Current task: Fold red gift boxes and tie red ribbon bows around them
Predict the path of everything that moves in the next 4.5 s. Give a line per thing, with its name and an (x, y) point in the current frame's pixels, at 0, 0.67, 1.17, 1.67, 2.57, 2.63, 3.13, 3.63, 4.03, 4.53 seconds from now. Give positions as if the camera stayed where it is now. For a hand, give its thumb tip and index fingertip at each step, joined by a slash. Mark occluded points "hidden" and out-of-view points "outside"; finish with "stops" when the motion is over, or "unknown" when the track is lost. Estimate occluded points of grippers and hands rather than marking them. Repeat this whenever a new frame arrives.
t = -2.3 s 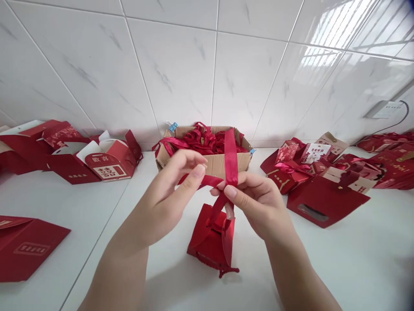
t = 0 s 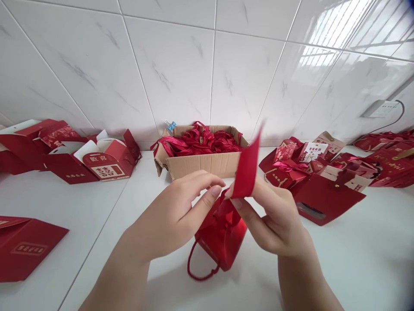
red gift box with gold emblem and cord handle: (221, 233) (234, 211) (218, 207) (224, 208) (218, 200) (218, 197) (217, 192) stops
red satin ribbon: (234, 190) (235, 175) (231, 170) (231, 168) (223, 168) (222, 169) (219, 171) (217, 179) (217, 180) (221, 183)
left hand: (220, 191)/(226, 199) (199, 165)/(200, 184) (181, 164)/(177, 186) (179, 163)/(175, 183) (164, 159)/(167, 168) (165, 159)/(168, 168) (180, 165)/(179, 173) (168, 185)/(157, 191) (168, 181)/(165, 185) (221, 199)/(211, 175)
right hand: (238, 202)/(226, 204) (254, 177)/(248, 172) (263, 163)/(262, 164) (265, 160)/(267, 164) (262, 156)/(263, 162) (262, 157)/(264, 162) (253, 162)/(255, 163) (260, 170)/(266, 172) (261, 178)/(263, 181) (232, 194)/(227, 167)

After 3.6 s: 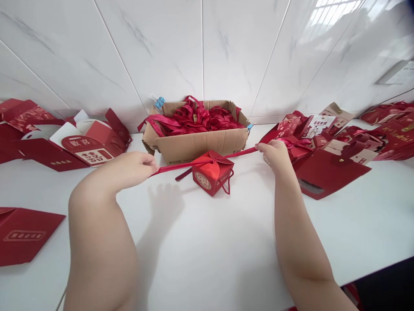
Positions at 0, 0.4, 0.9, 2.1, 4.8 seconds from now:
red gift box with gold emblem and cord handle: (212, 173) (212, 173) (214, 172) (232, 141) (386, 104)
red satin ribbon: (211, 159) (211, 160) (216, 163) (255, 172) (318, 90)
left hand: (158, 168)/(145, 175) (157, 163)/(155, 168) (216, 180)/(205, 155) (220, 165)/(215, 122) (196, 149)/(189, 138)
right hand: (258, 148)/(265, 150) (259, 156)/(261, 159) (228, 174)/(222, 146) (259, 125)/(243, 130) (327, 144)/(341, 139)

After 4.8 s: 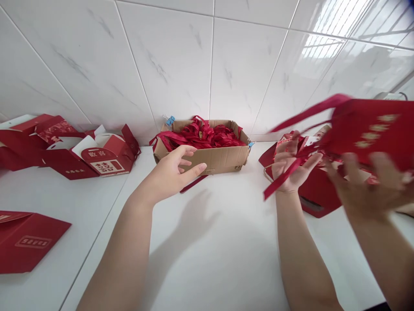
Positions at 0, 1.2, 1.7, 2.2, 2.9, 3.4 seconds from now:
small red gift box with rounded top flaps: (29, 241) (29, 241) outside (51, 209) (166, 193) (199, 194)
left hand: (205, 165)/(198, 154) (125, 176)/(114, 157) (33, 244)/outside (66, 215)/(46, 190) (162, 202)/(162, 183) (197, 203)/(196, 185)
right hand: (322, 163)/(335, 159) (252, 154)/(244, 151) (242, 160)/(237, 159) (239, 163)/(235, 163) (237, 169)/(234, 168) (233, 173)/(232, 171)

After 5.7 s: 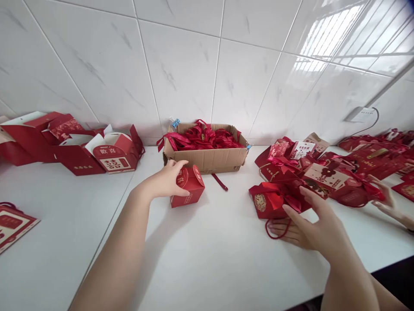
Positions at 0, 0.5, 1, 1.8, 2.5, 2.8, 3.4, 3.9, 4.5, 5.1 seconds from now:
red gift box with gold emblem and cord handle: (269, 200) (271, 195) (272, 196) (272, 196) (246, 190) (243, 189) (243, 190) (243, 191) (240, 191) (219, 183)
red satin ribbon: (279, 190) (278, 187) (280, 186) (280, 186) (251, 180) (246, 179) (247, 180) (247, 181) (242, 181) (221, 173)
small red gift box with rounded top flaps: (188, 186) (174, 185) (174, 185) (174, 184) (176, 185) (194, 181) stops
open red gift box with double-happiness panel: (12, 226) (12, 226) (12, 226) (12, 226) (12, 226) (12, 226) (25, 231) (109, 206) (160, 187) (157, 180)
left hand: (189, 193)/(188, 164) (166, 191)/(174, 166) (168, 191)/(174, 167) (170, 187)/(175, 166) (171, 193)/(179, 164) (118, 198)/(92, 153) (45, 234)/(3, 208) (107, 217)/(104, 193) (152, 206)/(135, 167) (155, 200)/(130, 167)
right hand: (288, 206)/(299, 188) (279, 206)/(289, 195) (310, 168)/(310, 175) (300, 189)/(313, 184) (251, 202)/(261, 186) (244, 203)/(266, 175) (241, 199)/(263, 177) (241, 200)/(261, 177) (241, 201)/(254, 178) (223, 193)/(232, 167)

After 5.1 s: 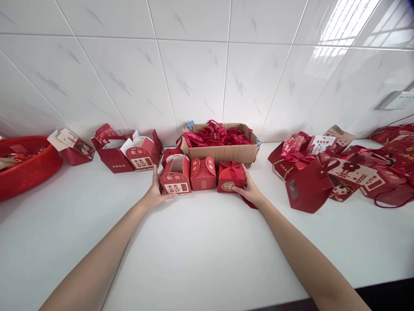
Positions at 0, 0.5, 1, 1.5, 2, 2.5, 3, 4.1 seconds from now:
red gift box with gold emblem and cord handle: (231, 178) (222, 200) (226, 202) (226, 200) (227, 201) (230, 202) (226, 202) (226, 206)
red satin ribbon: (232, 168) (225, 189) (227, 190) (225, 192) (227, 193) (233, 188) (234, 182) (230, 192)
left hand: (175, 192)/(154, 164) (223, 221)/(213, 200) (223, 190)/(218, 188) (218, 194)/(213, 196) (219, 193)/(213, 194) (234, 192)/(232, 188) (231, 181)/(226, 192) (230, 189)/(228, 191)
right hand: (234, 187)/(243, 163) (226, 222)/(245, 186) (237, 193)/(237, 191) (234, 189)/(243, 190) (238, 191)/(249, 191) (235, 176)/(233, 172) (258, 151)/(258, 147) (238, 194)/(243, 194)

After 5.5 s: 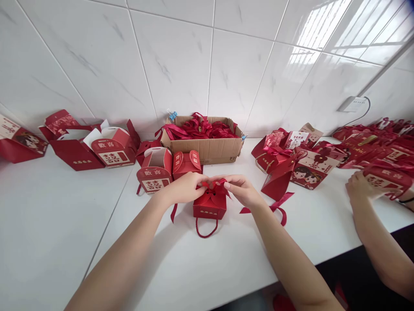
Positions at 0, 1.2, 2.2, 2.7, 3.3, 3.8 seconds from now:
red gift box with gold emblem and cord handle: (210, 201) (217, 204) (215, 203) (218, 205) (221, 207) (218, 213)
red satin ribbon: (212, 186) (222, 186) (220, 186) (217, 186) stops
left hand: (207, 189)/(215, 189) (224, 179)/(221, 183) (212, 186)/(207, 192) (214, 189)/(209, 195) (210, 193)/(209, 189) (218, 183)/(224, 183)
right hand: (225, 183)/(220, 187) (221, 187)/(224, 179) (223, 186)/(227, 189) (221, 186)/(218, 186) (223, 189)/(216, 187) (224, 201)/(220, 210)

